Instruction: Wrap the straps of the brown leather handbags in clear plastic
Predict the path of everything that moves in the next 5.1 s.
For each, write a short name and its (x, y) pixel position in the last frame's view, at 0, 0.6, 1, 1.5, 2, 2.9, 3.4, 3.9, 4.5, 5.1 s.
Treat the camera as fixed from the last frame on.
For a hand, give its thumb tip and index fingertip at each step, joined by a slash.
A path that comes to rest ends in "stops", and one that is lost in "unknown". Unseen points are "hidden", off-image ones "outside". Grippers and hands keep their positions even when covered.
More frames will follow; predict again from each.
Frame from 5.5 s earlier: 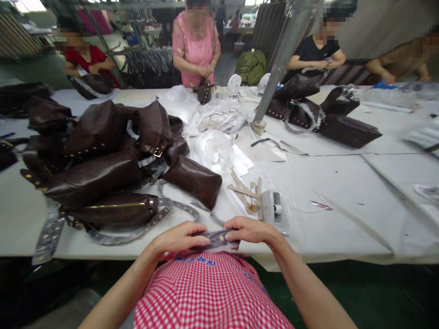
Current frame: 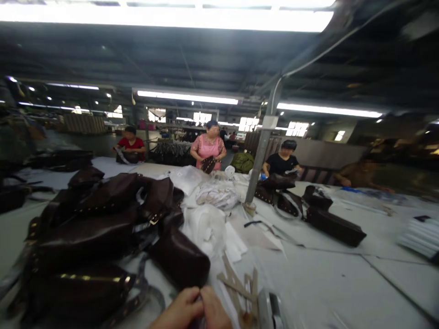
brown leather handbag with studded strap: (180, 259) (180, 259) (180, 259) (180, 259) (180, 259) (180, 259) (180, 259) (180, 259) (182, 252) (185, 245)
clear plastic strap sleeve: hidden (202, 310) (200, 311) (203, 285) (207, 273) (206, 276) (206, 281) (203, 279) (193, 269) (199, 260)
left hand: (212, 296)/(208, 301) (203, 313)/(204, 315) (200, 313)/(198, 317) (205, 286)/(207, 291) (201, 274)/(206, 277) (202, 271)/(204, 277) (205, 280)/(206, 281) (199, 279)/(204, 284) (185, 265)/(194, 274) (192, 258)/(197, 264)

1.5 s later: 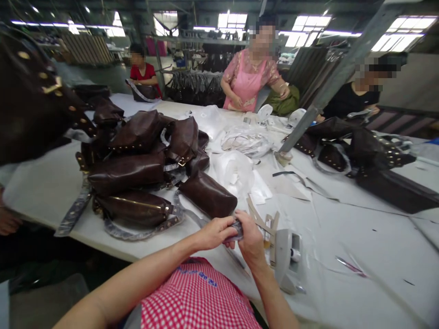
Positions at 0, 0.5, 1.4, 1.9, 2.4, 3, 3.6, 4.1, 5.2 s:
brown leather handbag with studded strap: (209, 195) (209, 195) (209, 195) (209, 195) (209, 195) (210, 195) (214, 190) (218, 180) (233, 195)
clear plastic strap sleeve: (235, 229) (240, 220) (238, 223) (238, 227) (236, 225) (225, 214) (232, 209) (246, 205) (267, 203)
left hand: (239, 232)/(239, 235) (234, 222)/(239, 224) (237, 221)/(238, 224) (239, 228)/(239, 228) (233, 226)/(236, 229) (219, 213)/(226, 219) (227, 210)/(230, 213) (242, 208)/(242, 210) (269, 204)/(275, 210)
right hand: (237, 228)/(236, 218) (245, 213)/(240, 211) (248, 214)/(238, 214) (241, 226)/(241, 217) (243, 217)/(235, 218) (231, 215)/(232, 207) (236, 207)/(240, 202) (246, 204)/(253, 196) (273, 197)/(285, 193)

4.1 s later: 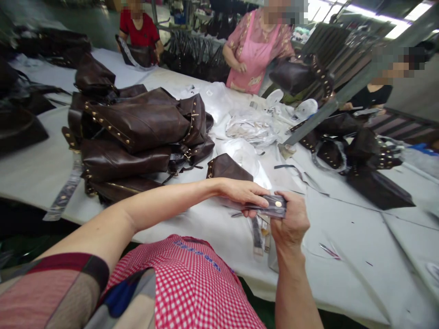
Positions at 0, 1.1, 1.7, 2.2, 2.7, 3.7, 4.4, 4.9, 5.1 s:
brown leather handbag with studded strap: (228, 171) (256, 195) (262, 190) (255, 189) (234, 182) (220, 226) (229, 223) stops
clear plastic strap sleeve: (272, 206) (302, 208) (295, 199) (261, 180) (216, 175) (196, 219) (207, 221) (206, 226) (208, 228)
left hand: (272, 211)/(268, 212) (321, 218)/(311, 217) (304, 206)/(293, 203) (255, 182)/(257, 181) (213, 178)/(214, 173) (201, 219)/(199, 220) (210, 220)/(210, 222) (210, 226)/(212, 230) (212, 229)/(213, 234)
right hand: (268, 203)/(277, 196) (307, 202)/(317, 197) (297, 188)/(295, 187) (266, 225)/(263, 224) (250, 222)/(249, 224) (264, 232)/(255, 222) (254, 237)/(260, 225) (262, 229)/(263, 221) (267, 226)/(264, 228)

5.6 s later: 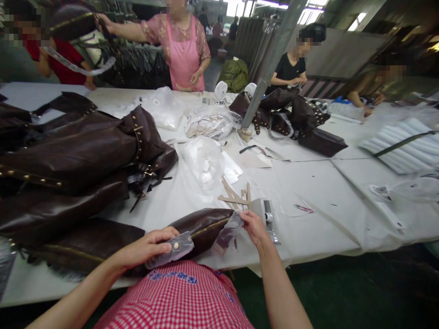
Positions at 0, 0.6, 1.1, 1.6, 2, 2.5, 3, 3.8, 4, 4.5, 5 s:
brown leather handbag with studded strap: (200, 229) (203, 229) (202, 229) (205, 233) (215, 228) (206, 228) (202, 233) (200, 232) (200, 233) (202, 234) (204, 239)
clear plastic strap sleeve: (172, 249) (178, 243) (177, 243) (185, 236) (202, 237) (206, 238) (204, 245) (206, 242) (206, 242) (211, 245) (187, 232)
left hand: (173, 248)/(180, 249) (180, 241)/(188, 241) (180, 243)/(188, 242) (193, 230)/(198, 228) (204, 238)/(206, 237) (207, 249)/(206, 253) (200, 252)/(200, 257) (200, 250)/(202, 252) (203, 246)/(200, 254) (211, 252)/(205, 255) (206, 222)/(203, 226)
right hand: (239, 214)/(242, 218) (249, 222)/(247, 228) (228, 228)/(226, 239) (231, 230)/(230, 232) (227, 232)/(224, 238) (220, 241)/(215, 248) (216, 250)/(211, 258) (213, 248)/(213, 262) (211, 249)/(212, 265) (213, 249)/(210, 259) (230, 264)/(225, 272)

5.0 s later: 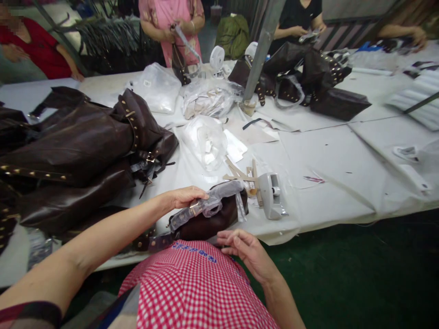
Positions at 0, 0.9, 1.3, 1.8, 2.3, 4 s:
brown leather handbag with studded strap: (209, 216) (200, 196) (195, 196) (194, 196) (187, 199) hidden
clear plastic strap sleeve: (192, 211) (184, 202) (178, 203) (176, 205) (171, 208) hidden
small paper strip: hidden (232, 177) (239, 180) (232, 180) (217, 194) hidden
left hand: (210, 200)/(207, 204) (194, 188)/(194, 195) (188, 190)/(191, 196) (184, 190)/(187, 196) (182, 191)/(182, 196) unknown
right hand: (235, 235)/(231, 243) (239, 177)/(236, 178) (238, 176)/(238, 178) (232, 176)/(229, 179) (226, 204)/(226, 199) (155, 248)/(145, 244)

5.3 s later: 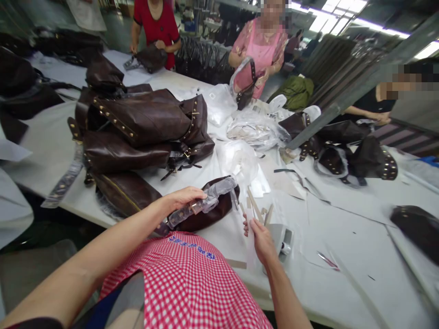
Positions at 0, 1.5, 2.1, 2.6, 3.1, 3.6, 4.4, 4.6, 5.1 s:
brown leather handbag with studded strap: (207, 207) (207, 208) (213, 209) (213, 215) (211, 219) (210, 219) (217, 218) stops
clear plastic strap sleeve: (190, 208) (192, 215) (202, 216) (211, 225) (215, 226) (216, 225) (221, 230) stops
small paper strip: (244, 215) (220, 217) (221, 225) (227, 243) (225, 231) (225, 229) (228, 231) stops
left hand: (208, 198)/(205, 201) (214, 206)/(211, 209) (214, 211)/(212, 215) (217, 221)/(217, 224) (226, 236)/(223, 228) (223, 234)/(223, 220) (227, 234)/(227, 236) (228, 233)/(227, 236) (226, 232)/(225, 224)
right hand: (249, 219)/(244, 219) (215, 216)/(218, 212) (221, 222)/(227, 226) (225, 253)/(221, 234) (224, 231)/(219, 224) (226, 226)/(227, 232) (231, 227)/(230, 228) stops

